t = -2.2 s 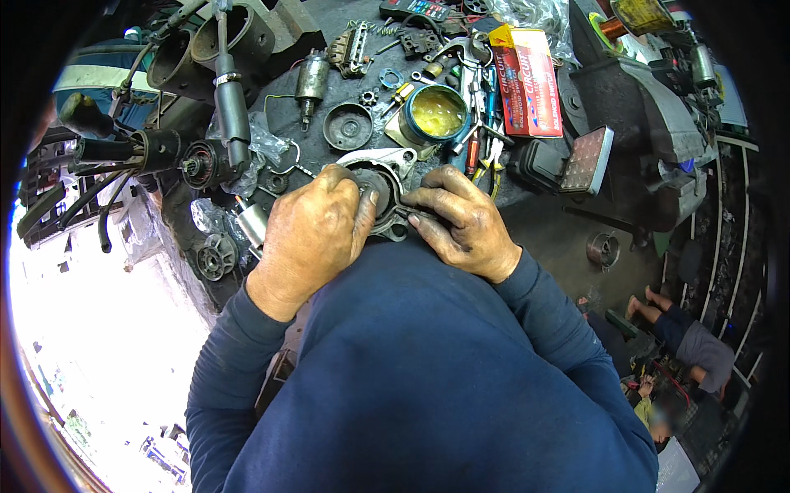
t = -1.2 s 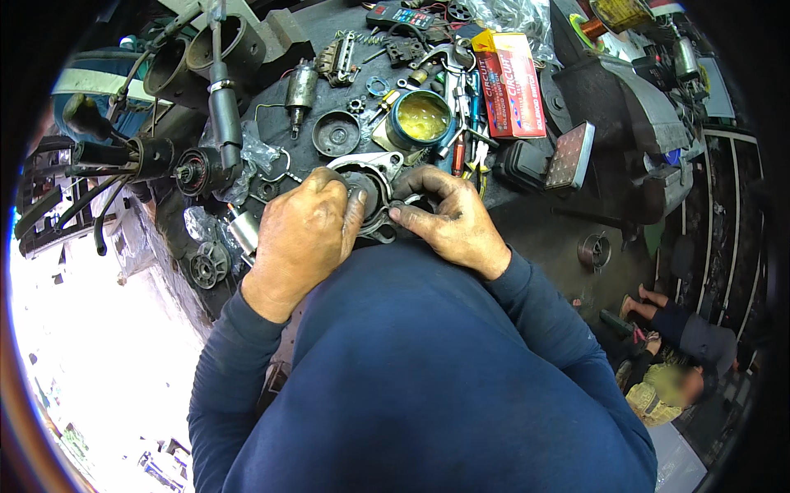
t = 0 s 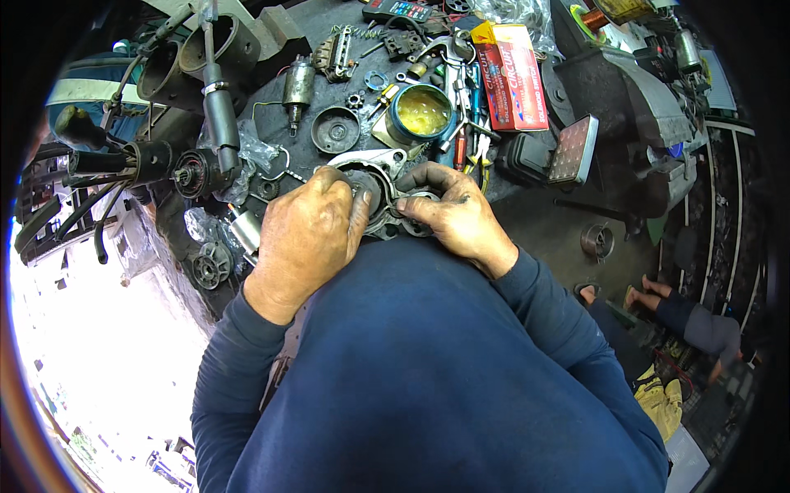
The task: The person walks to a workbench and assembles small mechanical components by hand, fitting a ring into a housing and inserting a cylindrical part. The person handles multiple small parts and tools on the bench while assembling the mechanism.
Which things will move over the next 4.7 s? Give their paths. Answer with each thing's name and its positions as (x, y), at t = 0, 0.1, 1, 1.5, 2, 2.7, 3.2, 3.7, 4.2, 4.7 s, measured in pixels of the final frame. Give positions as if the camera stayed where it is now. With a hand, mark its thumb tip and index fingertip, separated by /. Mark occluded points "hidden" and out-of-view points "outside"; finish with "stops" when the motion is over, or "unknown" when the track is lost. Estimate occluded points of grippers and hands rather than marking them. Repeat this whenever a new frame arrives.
left hand: (359, 198)/(339, 202) (361, 198)/(341, 201) (362, 195)/(342, 198) (363, 195)/(338, 205) (364, 194)/(341, 200) (357, 193)/(338, 195) (358, 200)/(337, 202) (356, 206)/(335, 195) (346, 205)/(341, 192) (342, 201)/(339, 191)
right hand: (399, 204)/(400, 193) (399, 201)/(400, 194) (403, 211)/(403, 190) (402, 213)/(401, 190) (404, 208)/(402, 190) (397, 212)/(397, 189) (397, 211)/(397, 186) (394, 205)/(389, 182) (393, 201)/(391, 180) (395, 198)/(389, 176)

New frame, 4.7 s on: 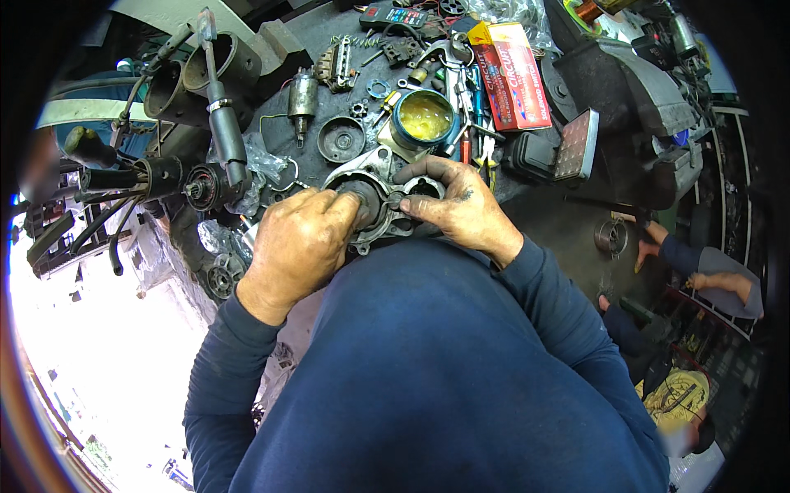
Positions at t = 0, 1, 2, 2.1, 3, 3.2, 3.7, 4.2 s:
cast aluminium starter housing with drive shaft: (368, 200) (435, 239) (432, 233) stops
left hand: (349, 213)/(346, 203) (425, 262)/(430, 250) (424, 253)/(417, 234) (426, 252)/(417, 232) (430, 247)/(421, 233) stops
right hand: (402, 207)/(396, 186) (466, 245)/(463, 226) (455, 233)/(449, 215) (454, 232)/(449, 213) (462, 234)/(464, 212) (460, 235)/(464, 218) (466, 224)/(468, 215) (469, 222)/(475, 212)

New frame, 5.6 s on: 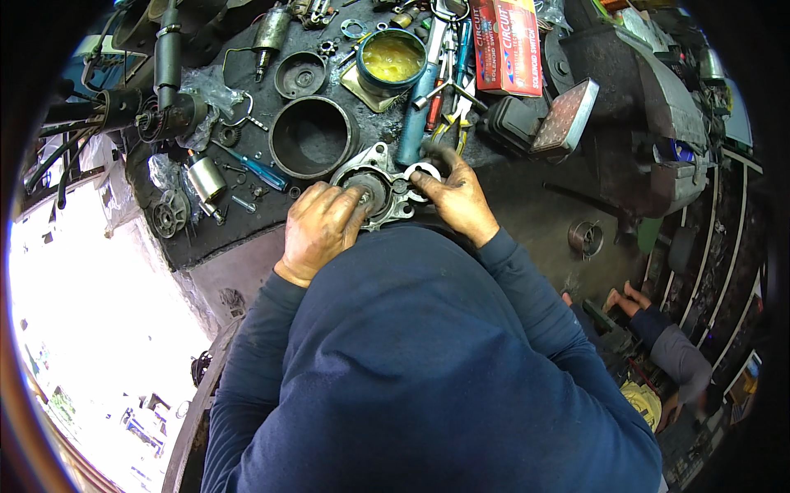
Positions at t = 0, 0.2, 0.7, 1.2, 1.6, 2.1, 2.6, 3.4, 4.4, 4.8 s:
cast aluminium starter housing with drive shaft: (373, 191) (369, 193) (370, 199) (377, 174) (328, 134) (330, 136) (332, 135) (337, 130) (327, 137) (337, 133)
left hand: (365, 207)/(359, 190) (361, 204)/(342, 177) (359, 216)/(325, 192) (355, 201)/(317, 140) (282, 123)/(269, 108) (285, 125)/(282, 112) (280, 120)/(284, 112) (281, 117)/(285, 111) (280, 111)/(289, 98) (290, 113)/(290, 103)
right hand: (411, 171)/(418, 149) (409, 176)/(404, 164) (407, 184)/(399, 166) (443, 161)/(427, 131) (389, 135)/(370, 108) (393, 136)/(386, 117) (394, 128)/(385, 108) (397, 133)/(385, 114) (379, 153)/(369, 132) (389, 150)/(383, 135)

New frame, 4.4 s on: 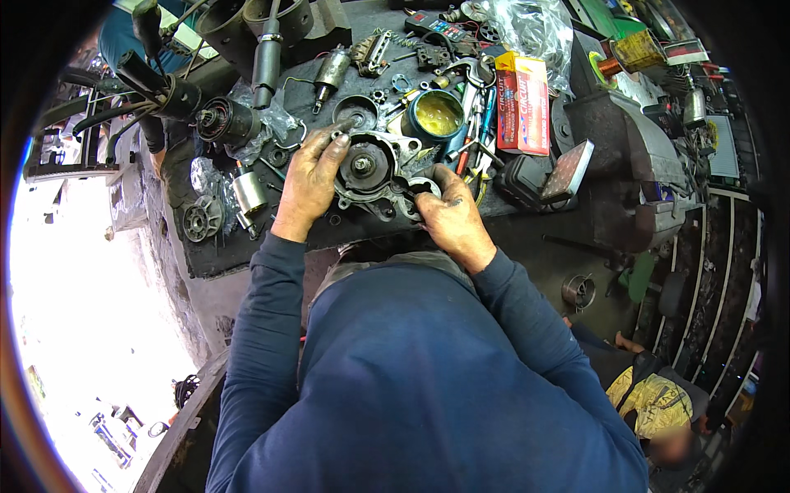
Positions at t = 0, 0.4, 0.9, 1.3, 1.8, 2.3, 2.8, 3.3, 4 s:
small black plug-like insert: hidden hidden hidden hidden (337, 233) (403, 217) (414, 208) (418, 205) (422, 225)
left hand: (342, 139)/(346, 130) (351, 142)/(347, 134) (282, 210)/(270, 195) (342, 232)/(337, 212) (327, 236)/(339, 218) (392, 242)/(392, 205) (403, 224)/(397, 204) (412, 219)/(401, 208) (424, 234)/(419, 217)
right hand: (420, 189)/(412, 171) (427, 187)/(421, 175) (457, 187)/(449, 170) (464, 185)/(460, 169) (440, 229)/(432, 192) (411, 237)/(402, 198) (425, 225)/(415, 188) (428, 220)/(421, 190) (430, 248)/(420, 209)

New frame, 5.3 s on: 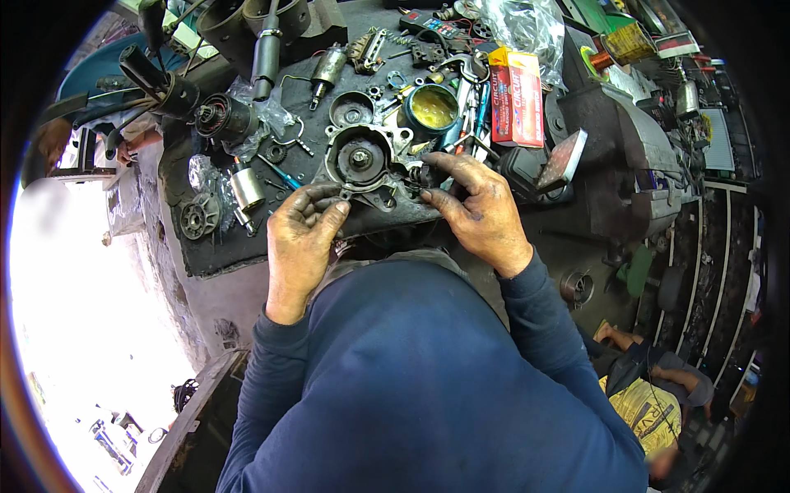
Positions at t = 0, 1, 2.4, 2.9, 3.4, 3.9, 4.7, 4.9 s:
cast aluminium starter housing with drive shaft: (365, 163) (365, 163) (385, 169) (388, 169) (368, 163) (354, 163) (359, 163) (365, 162)
small black plug-like insert: (422, 175) (369, 166) (383, 167) (389, 169) hidden hidden hidden hidden
left hand: (344, 204)/(341, 187) (327, 224)/(321, 202) (307, 250)/(305, 228) (354, 200)/(320, 134) (391, 175)/(354, 120) (383, 174)/(344, 123) (386, 175)/(350, 122) (389, 176)/(352, 120)
right hand: (427, 197)/(425, 161) (433, 174)/(431, 152) (431, 177)/(445, 157) (434, 170)/(433, 156) (419, 195)/(416, 178) (404, 183)/(408, 181) (407, 184)/(408, 173) (408, 182)/(410, 172)

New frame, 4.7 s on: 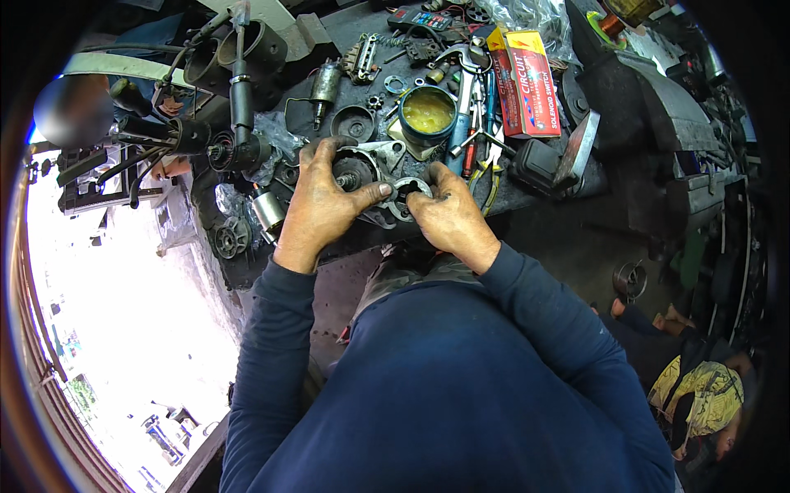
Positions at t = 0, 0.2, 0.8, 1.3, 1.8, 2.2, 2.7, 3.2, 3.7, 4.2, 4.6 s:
cast aluminium starter housing with drive shaft: (363, 179) (369, 177) (387, 177) (387, 177) (372, 179) (361, 190) stops
round ribbed metal cover plate: (231, 238) (231, 238) (231, 238) (245, 231) (286, 231) (295, 186) (267, 261) (280, 282) (264, 300) (271, 261) (283, 250)
small dark toothed ring gear: (288, 174) (288, 174) (288, 174) (288, 174) (288, 174) (288, 174) (288, 174) (288, 174) (288, 171) (374, 168) (349, 183)
left hand: (385, 191)/(344, 141) (388, 191)/(346, 139) (283, 224)/(249, 204) (248, 254)/(229, 215) (311, 257)/(266, 205) (317, 218)/(269, 162) (297, 280)/(253, 250) (302, 298)/(267, 272) (282, 314)/(250, 291) (291, 282)/(261, 248) (306, 276)/(272, 233)
right hand: (410, 195)/(417, 182) (412, 194)/(420, 181) (480, 199)/(484, 179) (474, 192)/(480, 166) (437, 185)/(432, 182) (440, 202)/(433, 190) (442, 147)/(438, 134) (302, 169)/(298, 168) (303, 174)/(297, 161) (396, 191)/(384, 147) (376, 182)/(362, 163)

